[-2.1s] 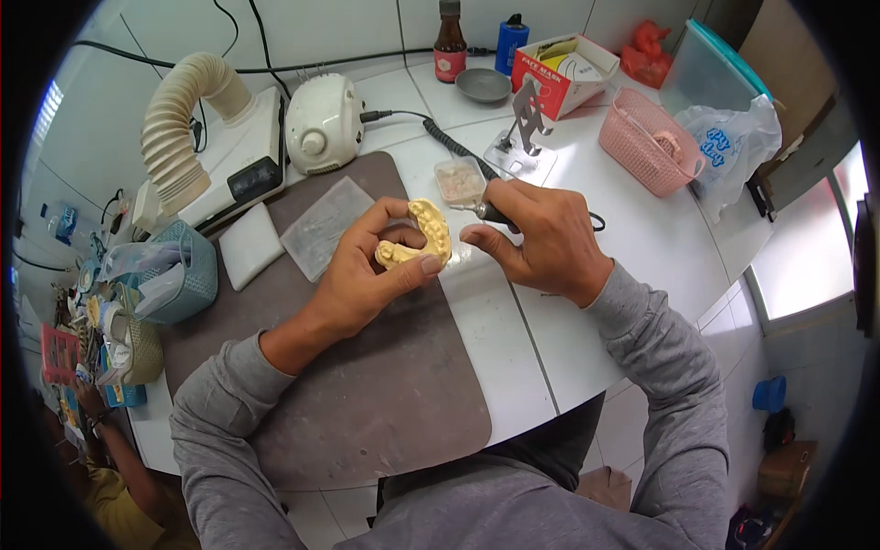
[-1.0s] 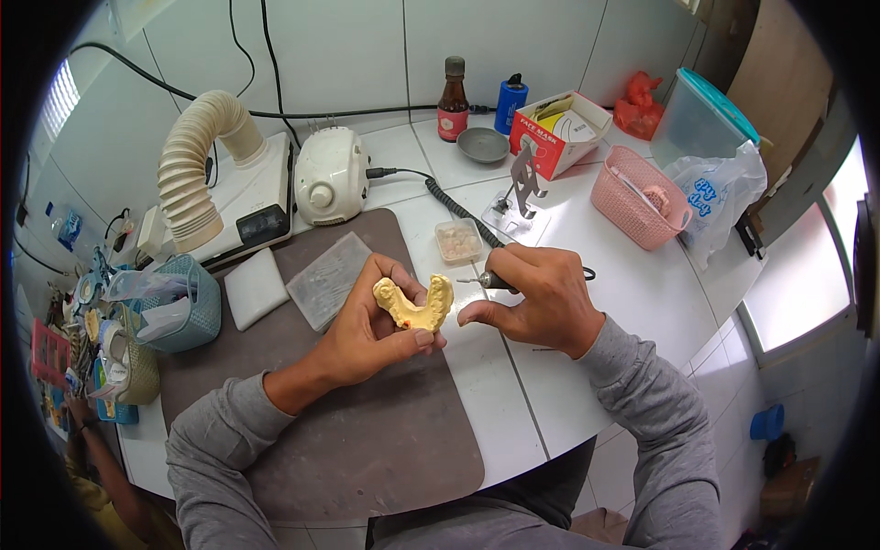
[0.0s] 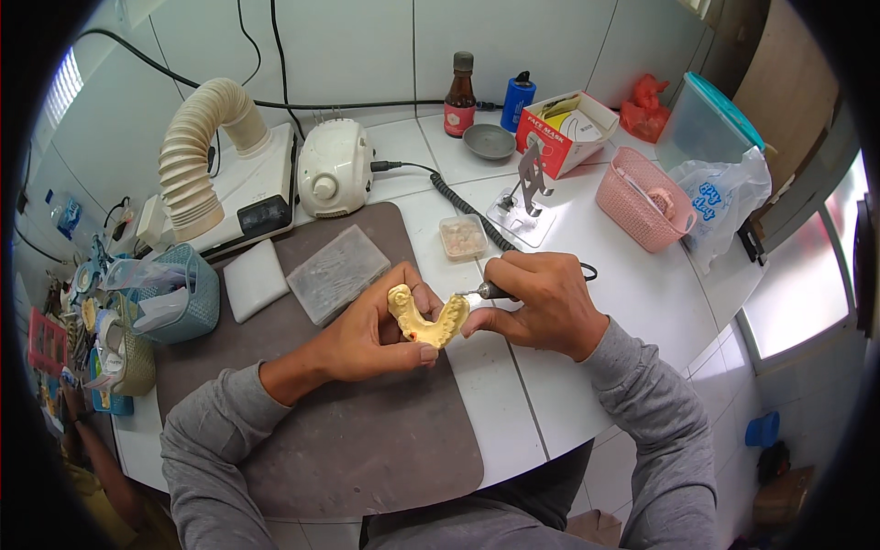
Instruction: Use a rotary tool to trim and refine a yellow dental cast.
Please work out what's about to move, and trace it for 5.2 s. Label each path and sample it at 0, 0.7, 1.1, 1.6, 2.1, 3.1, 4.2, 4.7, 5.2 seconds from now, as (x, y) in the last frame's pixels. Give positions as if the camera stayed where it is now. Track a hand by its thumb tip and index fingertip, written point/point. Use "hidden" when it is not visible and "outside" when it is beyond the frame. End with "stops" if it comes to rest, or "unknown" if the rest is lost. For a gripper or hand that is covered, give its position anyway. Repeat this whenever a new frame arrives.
rotary tool handpiece: (498, 290) (498, 290) (498, 294) (498, 294) (499, 294) (499, 307) stops
left hand: (433, 359)/(424, 306) (434, 358)/(425, 307) (434, 360)/(426, 312) (434, 360)/(426, 312) (433, 360)/(427, 314) (427, 375)/(428, 324) stops

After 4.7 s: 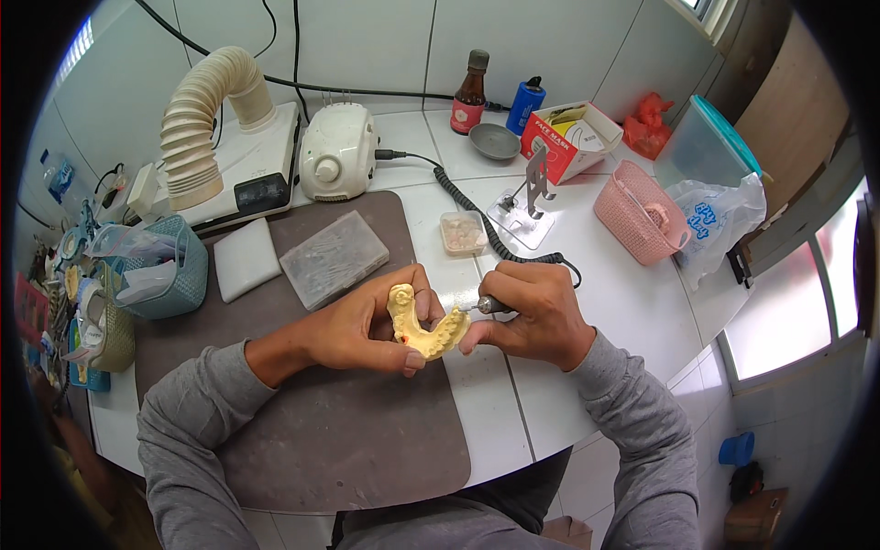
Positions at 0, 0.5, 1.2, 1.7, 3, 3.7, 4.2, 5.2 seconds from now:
yellow dental cast: (426, 330) (427, 330) (428, 332) (425, 339) (440, 313) stops
left hand: (422, 365)/(422, 316) (423, 367)/(424, 316) (423, 369)/(424, 319) (415, 383)/(421, 325) (437, 348)/(443, 315) (442, 344)/(436, 328) stops
right hand: (454, 352)/(502, 302) (455, 353)/(503, 303) (455, 357)/(502, 304) (457, 368)/(500, 312) (461, 323)/(499, 288) (455, 331)/(508, 298) stops

